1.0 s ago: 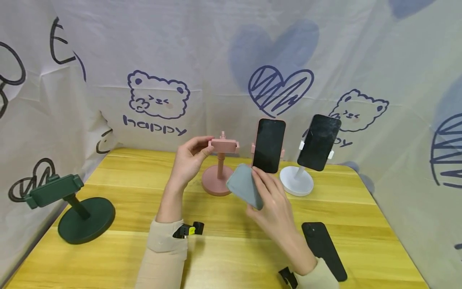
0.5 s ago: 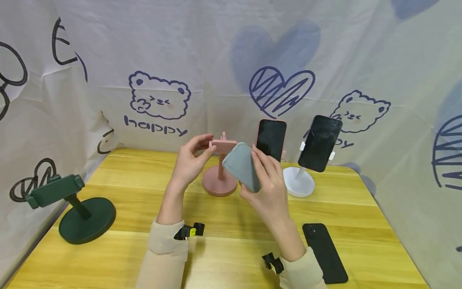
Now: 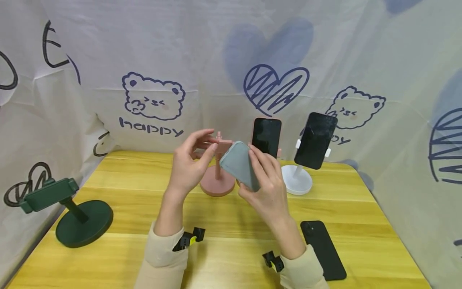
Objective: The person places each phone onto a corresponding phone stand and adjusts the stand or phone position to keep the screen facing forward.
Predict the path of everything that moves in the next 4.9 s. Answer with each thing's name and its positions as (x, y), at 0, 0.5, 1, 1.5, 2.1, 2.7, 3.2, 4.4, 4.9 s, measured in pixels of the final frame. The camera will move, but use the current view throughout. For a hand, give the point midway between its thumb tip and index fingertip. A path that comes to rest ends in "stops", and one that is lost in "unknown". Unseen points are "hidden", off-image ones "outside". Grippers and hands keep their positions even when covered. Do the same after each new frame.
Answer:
phone in light blue case: (242, 166) (238, 166) (239, 163) (241, 162) (245, 163) (247, 166) (244, 160) (254, 159) (249, 160)
left hand: (215, 140) (233, 153) (230, 152) (230, 154) (228, 150) (232, 159) (230, 153) (239, 157) (235, 155)
right hand: (242, 165) (240, 167) (245, 162) (253, 165) (257, 163) (255, 167) (265, 158) (262, 162) (257, 163)

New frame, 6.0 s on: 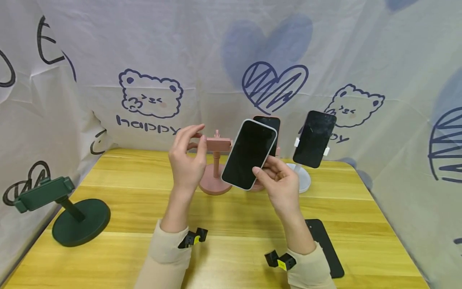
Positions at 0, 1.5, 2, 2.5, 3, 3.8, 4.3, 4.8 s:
phone in light blue case: (249, 155) (242, 124) (231, 111) (225, 117) stops
left hand: (206, 133) (205, 142) (205, 141) (204, 141) (204, 141) (204, 141) (203, 141) (200, 140)
right hand: (254, 163) (245, 137) (233, 122) (229, 125) stops

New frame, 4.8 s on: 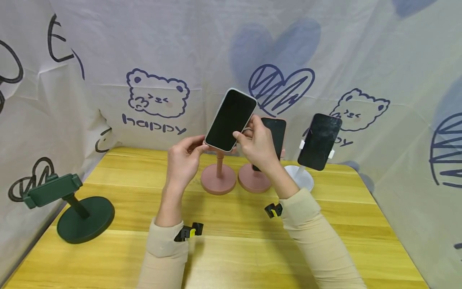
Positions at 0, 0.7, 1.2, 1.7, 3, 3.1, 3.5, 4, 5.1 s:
phone in light blue case: (231, 120) (222, 123) (222, 124) (221, 122) (220, 125) (220, 125) (220, 127) (219, 130) (219, 142)
right hand: (236, 129) (228, 129) (232, 104) (227, 99) (226, 101) (226, 101) (227, 103) (227, 107) (226, 121)

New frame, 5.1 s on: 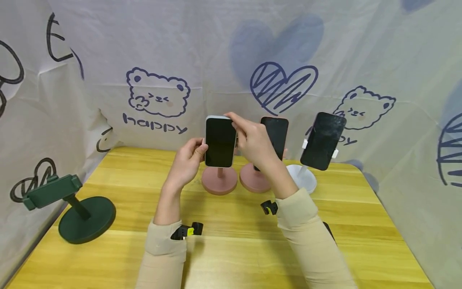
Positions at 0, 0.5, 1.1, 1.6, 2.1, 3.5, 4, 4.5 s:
dark green phone stand: (78, 208) (78, 208) (78, 208) (78, 208) (78, 208) hidden hidden (129, 177)
left hand: (208, 144) (207, 144) (207, 144) (207, 145) (196, 141) unknown
right hand: (227, 120) (233, 117) (239, 139) (234, 146) stops

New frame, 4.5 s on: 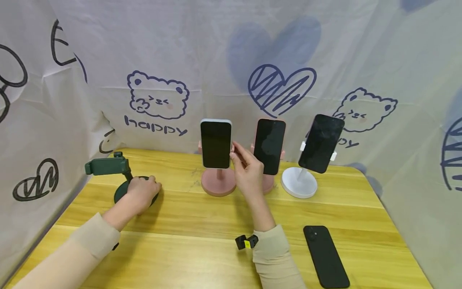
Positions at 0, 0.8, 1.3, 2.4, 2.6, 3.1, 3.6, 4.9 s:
dark green phone stand: (129, 178) (171, 168) (171, 165) (173, 170) stops
left hand: (157, 193) (191, 180) (195, 170) (172, 156) (173, 156) (174, 156) (173, 156) (160, 148)
right hand: (230, 148) (231, 148) (230, 147) (231, 148) (232, 146) (197, 153) (180, 148) (182, 145)

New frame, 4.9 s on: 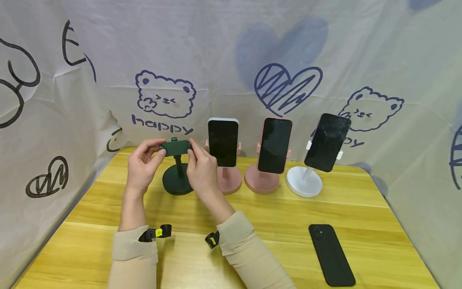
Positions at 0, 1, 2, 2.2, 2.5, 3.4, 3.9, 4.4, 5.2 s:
black phone: (332, 254) (332, 254) (332, 254) (332, 254) (333, 256) (311, 237) (284, 210) (260, 186) (241, 167)
right hand: (190, 144) (230, 160) (294, 207) (301, 221) (311, 232) (298, 217) (275, 197) (253, 179) (234, 162)

